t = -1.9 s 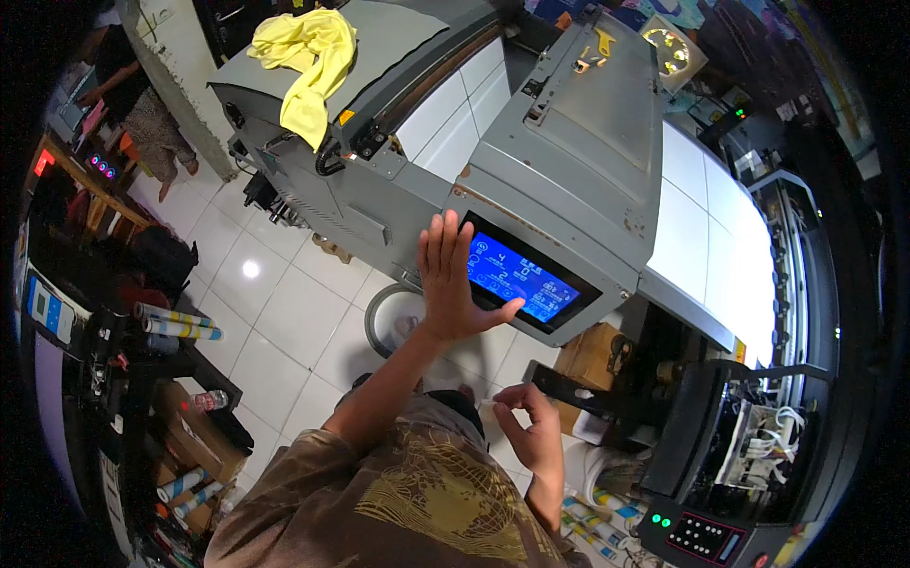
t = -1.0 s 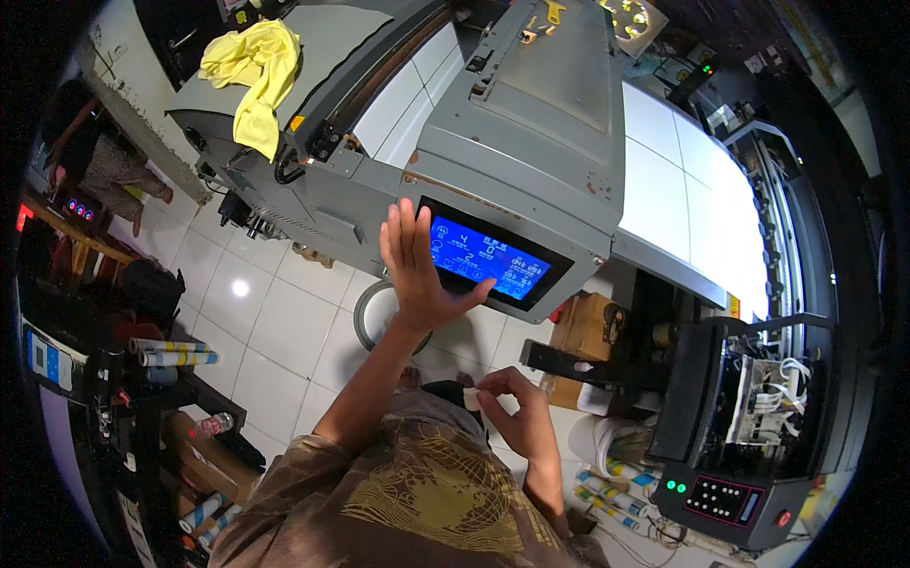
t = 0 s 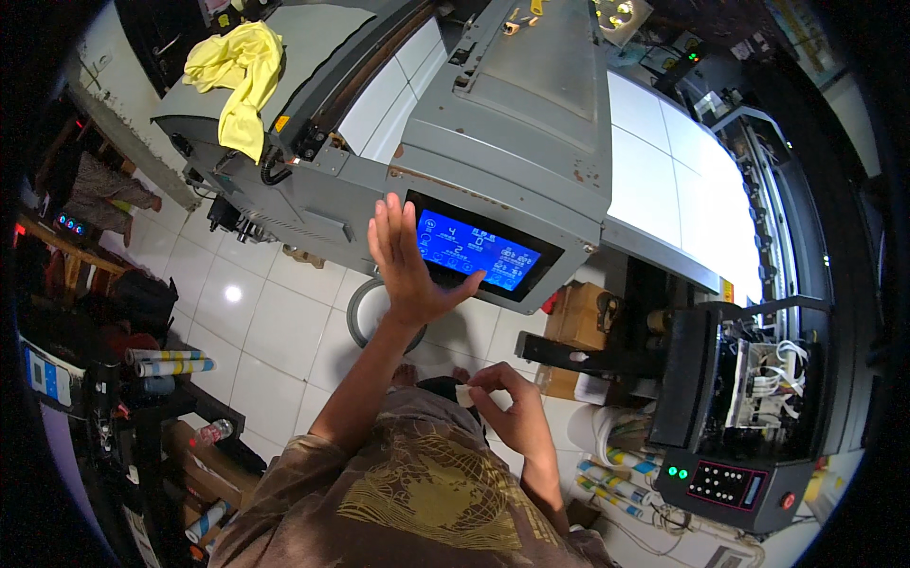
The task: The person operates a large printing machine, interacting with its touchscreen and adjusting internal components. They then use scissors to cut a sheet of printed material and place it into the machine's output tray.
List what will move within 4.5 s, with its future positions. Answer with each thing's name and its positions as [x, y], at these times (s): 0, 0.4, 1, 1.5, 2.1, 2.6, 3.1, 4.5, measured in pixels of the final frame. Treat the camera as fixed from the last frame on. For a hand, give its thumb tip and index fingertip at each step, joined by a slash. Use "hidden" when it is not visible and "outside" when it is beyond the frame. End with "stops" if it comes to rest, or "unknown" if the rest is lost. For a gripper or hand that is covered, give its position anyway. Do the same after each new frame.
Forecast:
small piece of masking tape: [464, 395] [463, 394] [499, 391] [503, 425] [505, 454] [507, 444] stops
right hand: [474, 391]/[477, 381] [473, 390]/[477, 380] [505, 386]/[503, 385] [492, 454]/[493, 459] [512, 447]/[506, 448] [514, 438]/[509, 440] stops

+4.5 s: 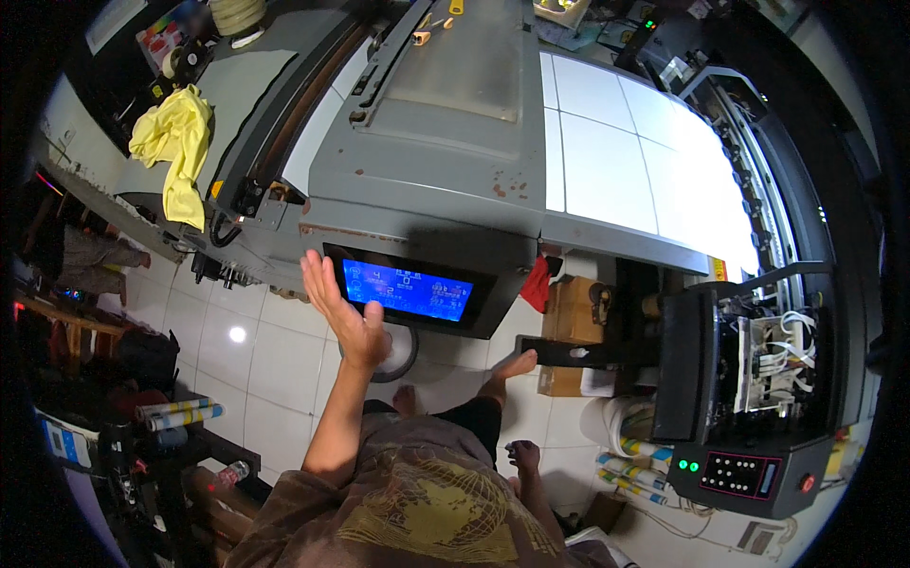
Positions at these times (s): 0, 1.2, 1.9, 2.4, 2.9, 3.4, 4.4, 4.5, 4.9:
small piece of masking tape: [510, 449] [510, 447] [509, 448] [509, 448] [511, 448] [510, 448] [528, 434] [530, 427] [535, 412]
left hand: [379, 296]/[322, 257] [417, 302]/[327, 258] unknown
right hand: [515, 442]/[511, 444] [516, 441]/[512, 443] [515, 443]/[511, 445] [515, 442]/[510, 444] [515, 443]/[511, 444] [515, 442]/[511, 445] [534, 425]/[530, 430] [536, 419]/[532, 423] [539, 402]/[536, 404]

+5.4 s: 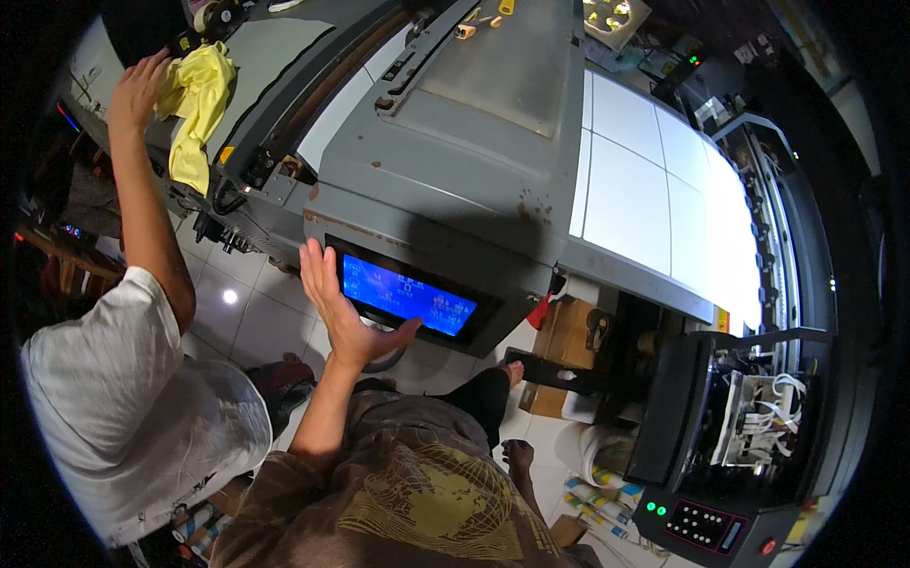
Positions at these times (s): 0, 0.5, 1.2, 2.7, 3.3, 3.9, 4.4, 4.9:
small piece of masking tape: [505, 447] [496, 459] [486, 465] stops
left hand: [413, 308]/[327, 250] [412, 307]/[328, 248] [417, 309]/[331, 247] [414, 304]/[330, 246] [381, 296]/[329, 243] [360, 292]/[328, 239] [356, 288]/[330, 240] [353, 287]/[328, 240]
right hand: [509, 440]/[507, 442] [502, 451]/[498, 452] [494, 461]/[487, 462] stops

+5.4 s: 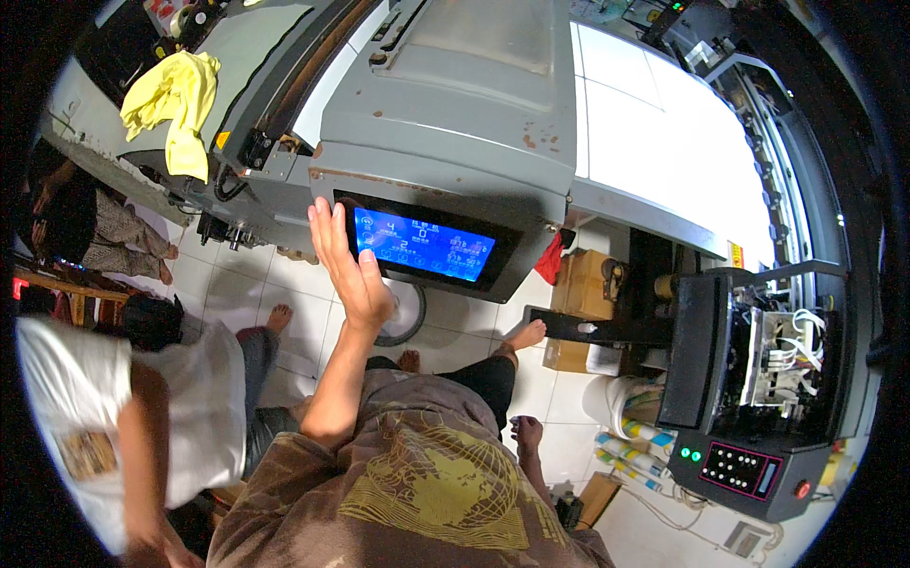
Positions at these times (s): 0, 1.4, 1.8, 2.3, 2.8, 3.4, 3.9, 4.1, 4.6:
left hand: [365, 248]/[336, 204] [374, 251]/[334, 206] [395, 254]/[337, 206] [371, 251]/[337, 204] [407, 250]/[339, 205] [380, 250]/[343, 203] [372, 250]/[344, 204] stops

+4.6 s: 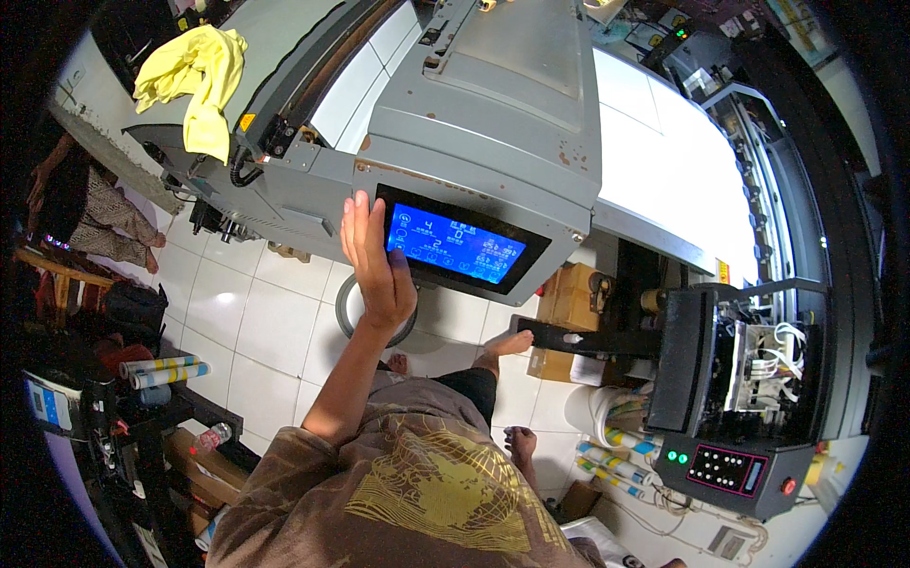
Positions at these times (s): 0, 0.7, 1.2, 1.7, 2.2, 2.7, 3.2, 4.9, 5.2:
left hand: [399, 246]/[375, 200] [395, 248]/[345, 202] [397, 231]/[348, 198] [399, 242]/[350, 201] [399, 237]/[351, 201] [398, 236]/[354, 202] [403, 234]/[359, 200] [415, 224]/[363, 189] [379, 262]/[345, 231]
right hand: [515, 425]/[510, 428] [513, 425]/[508, 427] [514, 422]/[510, 424] [519, 416]/[516, 417] [520, 410]/[517, 411] [516, 412]/[512, 416] [518, 415]/[511, 419] [534, 411]/[526, 413] [530, 409]/[525, 411]

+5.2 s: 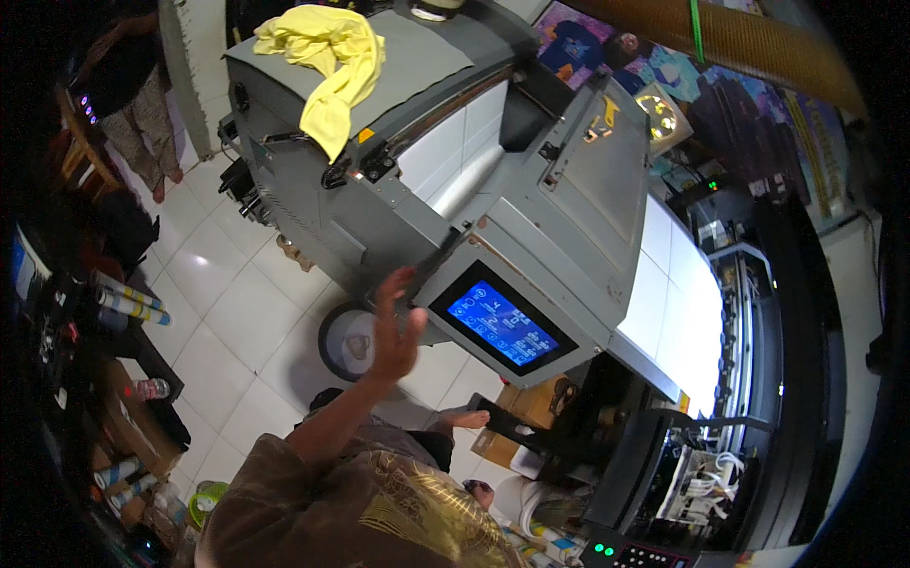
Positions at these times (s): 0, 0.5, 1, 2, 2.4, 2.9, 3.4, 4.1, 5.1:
small piece of masking tape: hidden [536, 443] [620, 399] [622, 422] [640, 408] hidden hidden hidden hidden
left hand: [422, 312]/[402, 273] [299, 358]/[295, 356] [288, 361]/[285, 370] [307, 341]/[299, 343] [270, 283]/[271, 289] [707, 359]/[692, 367] [561, 362]/[358, 423] [142, 90]/[106, 123] outside
right hand: [476, 479]/[470, 480] [549, 444]/[541, 443] [629, 407]/[629, 401] [624, 426]/[624, 429] [643, 415]/[640, 412] [682, 372]/[664, 378] [679, 388]/[648, 397] [574, 251]/[533, 289] [450, 14]/[426, 52]

